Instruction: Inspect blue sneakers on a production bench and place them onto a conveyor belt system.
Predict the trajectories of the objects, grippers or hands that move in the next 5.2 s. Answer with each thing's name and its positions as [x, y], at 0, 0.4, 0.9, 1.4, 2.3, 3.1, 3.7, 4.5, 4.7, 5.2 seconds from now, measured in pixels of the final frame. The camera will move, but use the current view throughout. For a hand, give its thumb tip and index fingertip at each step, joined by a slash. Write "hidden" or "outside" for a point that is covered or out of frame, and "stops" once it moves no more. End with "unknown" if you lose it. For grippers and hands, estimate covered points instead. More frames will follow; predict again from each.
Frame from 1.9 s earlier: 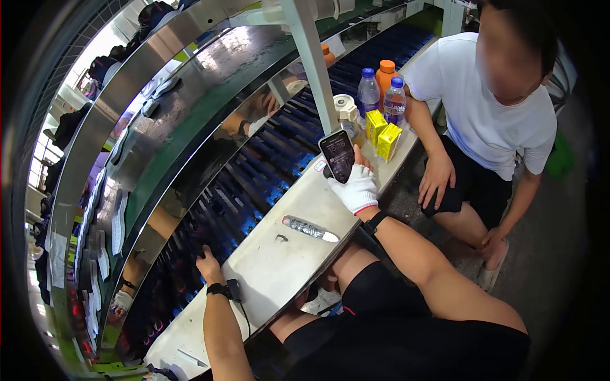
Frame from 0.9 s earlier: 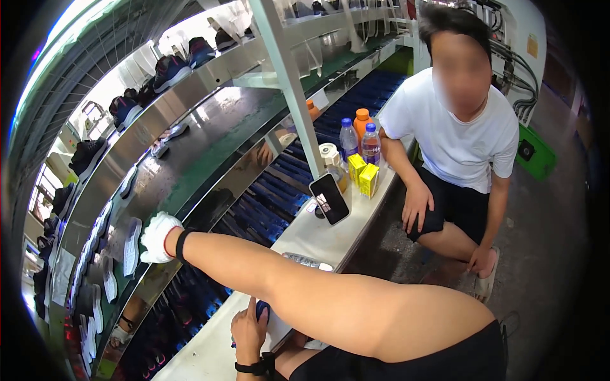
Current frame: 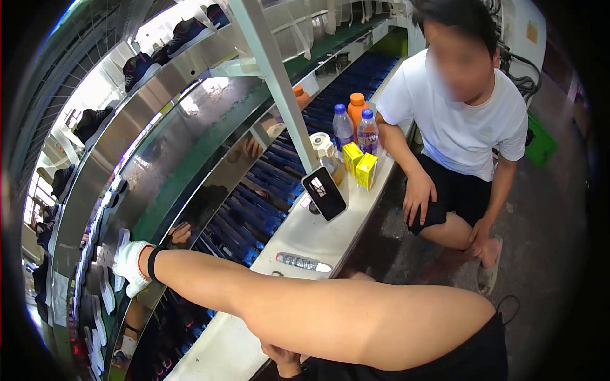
blue sneaker upper with pink laces: [269, 325] [275, 331] [274, 319] [281, 318] [273, 339] [286, 319] [292, 315] [262, 325] [255, 321] [252, 315]
white and blue shoe sole: [120, 257] [160, 293] [294, 328] [292, 332] [282, 349] [293, 332] [302, 328] [269, 319] [257, 306] [255, 311]
left hand: [289, 328]/[272, 319] [277, 345]/[262, 337] [288, 336]/[277, 336] [296, 333]/[283, 340] [296, 363]/[258, 342] [306, 332]/[282, 324] [311, 329]/[293, 332] [279, 335]/[254, 315] [273, 334]/[250, 313] [265, 328]/[243, 317]
right hand: [132, 293]/[126, 272] [187, 304]/[182, 294] [307, 321]/[302, 311] [305, 330]/[305, 315] [304, 338]/[301, 326] [322, 353]/[286, 319] [315, 336]/[298, 312] [275, 341]/[239, 296] [255, 318]/[241, 299] [242, 303]/[238, 297]

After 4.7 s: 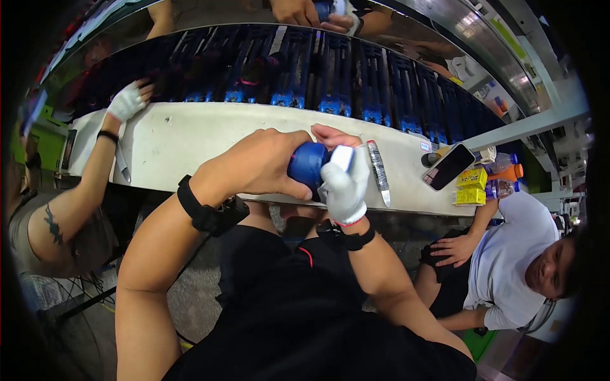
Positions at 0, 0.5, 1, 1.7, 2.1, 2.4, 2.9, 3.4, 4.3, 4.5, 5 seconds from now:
blue sneaker upper with pink laces: [308, 165] [307, 156] [348, 157] [287, 190] [303, 193] [350, 211] [350, 204] hidden hidden hidden hidden
white and blue shoe sole: [340, 160] [324, 158] [356, 171] [287, 214] [303, 220] [351, 238] [348, 227] hidden hidden hidden hidden
blue sneaker upper with pink laces: [255, 71] [255, 71] [255, 71] [255, 71] [262, 69] [265, 68] [268, 67] [287, 164] [312, 165] [289, 162] [351, 165]
white and blue shoe sole: hidden hidden hidden hidden hidden outside outside outside outside outside [335, 25]
left hand: [303, 196]/[305, 150] [299, 181]/[289, 144] [336, 165]/[333, 130] [292, 240]/[292, 180] [303, 226]/[298, 166] [271, 114]/[267, 87] [251, 69]/[255, 73] [247, 144]/[252, 152] [286, 156]/[283, 142] [306, 179]/[315, 160] [338, 224]/[353, 214]
right hand: [319, 165]/[330, 134] [324, 138]/[321, 126] [369, 122]/[357, 104] [297, 219]/[315, 189] [298, 236]/[331, 190] [326, 247]/[369, 203] [329, 231]/[370, 194] unknown

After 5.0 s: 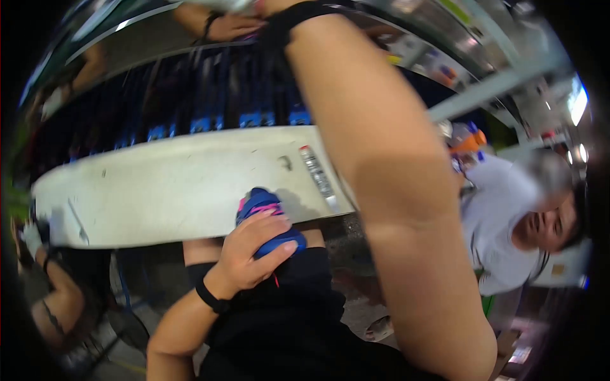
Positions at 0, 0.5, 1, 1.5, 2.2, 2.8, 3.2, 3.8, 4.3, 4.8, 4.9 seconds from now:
blue sneaker upper with pink laces: [267, 219] [248, 232] [280, 239] [274, 234] [264, 238] [240, 232] [226, 238] [287, 236] [284, 238] [231, 238] [226, 222]
white and blue shoe sole: [221, 54] [283, 185] [295, 228] [277, 260] [267, 265] [239, 254] [223, 256] [299, 250] [292, 255] [264, 224] [256, 204]
left hand: [288, 255]/[297, 247] [242, 227]/[244, 215] [230, 242]/[221, 225] [266, 266]/[255, 257] [265, 269]/[243, 266] [253, 280]/[221, 213] [225, 269]/[201, 229] [287, 255]/[276, 242] [270, 257]/[255, 244] [246, 250]/[237, 197] [242, 243]/[236, 188]
right hand: outside [277, 224]/[279, 218] [289, 231]/[291, 217] [286, 272]/[289, 252] [267, 269]/[287, 255] [245, 260]/[258, 243] [244, 251]/[259, 242] [291, 272]/[304, 231] [298, 267]/[313, 242] [244, 258]/[238, 176] [235, 224]/[233, 171]

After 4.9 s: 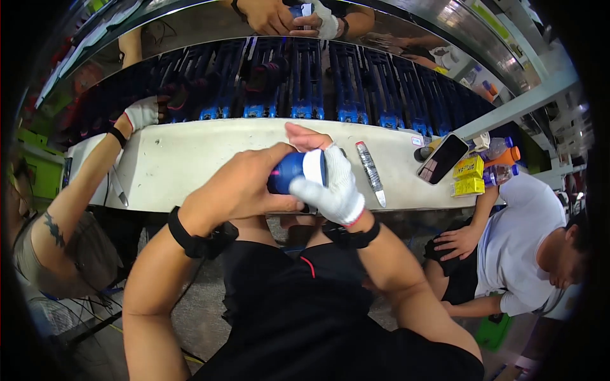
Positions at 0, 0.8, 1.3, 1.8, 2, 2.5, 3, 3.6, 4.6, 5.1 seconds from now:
blue sneaker upper with pink laces: [289, 173] [352, 198] [287, 222] [268, 217] [280, 208] [341, 196] [377, 185] hidden hidden hidden
white and blue shoe sole: [315, 169] [365, 195] [303, 237] [278, 240] [287, 231] [343, 221] [369, 206] hidden hidden hidden
blue sneaker upper with pink laces: [267, 74] [267, 74] [267, 74] [267, 74] [269, 74] [272, 74] [278, 124] [259, 172] [304, 194] [317, 205]
white and blue shoe sole: outside outside outside outside outside outside outside outside outside [370, 215]
left hand: [293, 208]/[296, 155] [323, 212]/[335, 174] [289, 279]/[303, 201] [276, 254]/[274, 213] [287, 247]/[285, 208] [267, 89]/[253, 70] [253, 109]/[259, 118] [278, 179]/[284, 154] [283, 198]/[279, 169] [291, 223]/[300, 206]
right hand: [292, 183]/[299, 136] [383, 177]/[363, 162] [300, 243]/[314, 191] [292, 231]/[299, 201] [297, 234]/[309, 193] [321, 226]/[352, 182] [371, 205]/[405, 179] outside [290, 7]/outside [376, 208]/[376, 197]

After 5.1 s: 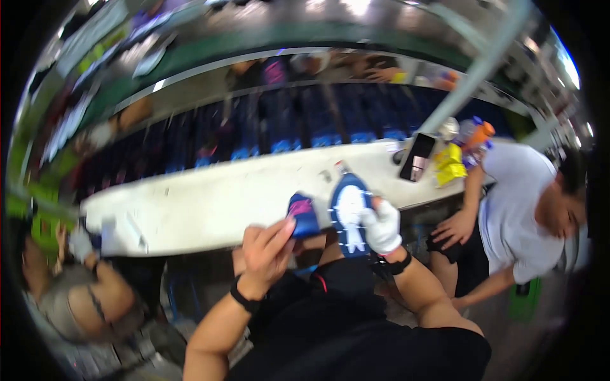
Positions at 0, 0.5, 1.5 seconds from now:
white and blue shoe sole: [351, 215] [315, 236] [293, 231]
left hand: [290, 238]/[292, 221] [311, 244]/[298, 236] [294, 248]/[274, 207]
right hand: [358, 210]/[357, 201] [326, 251]/[328, 233] [293, 243]/[314, 232]

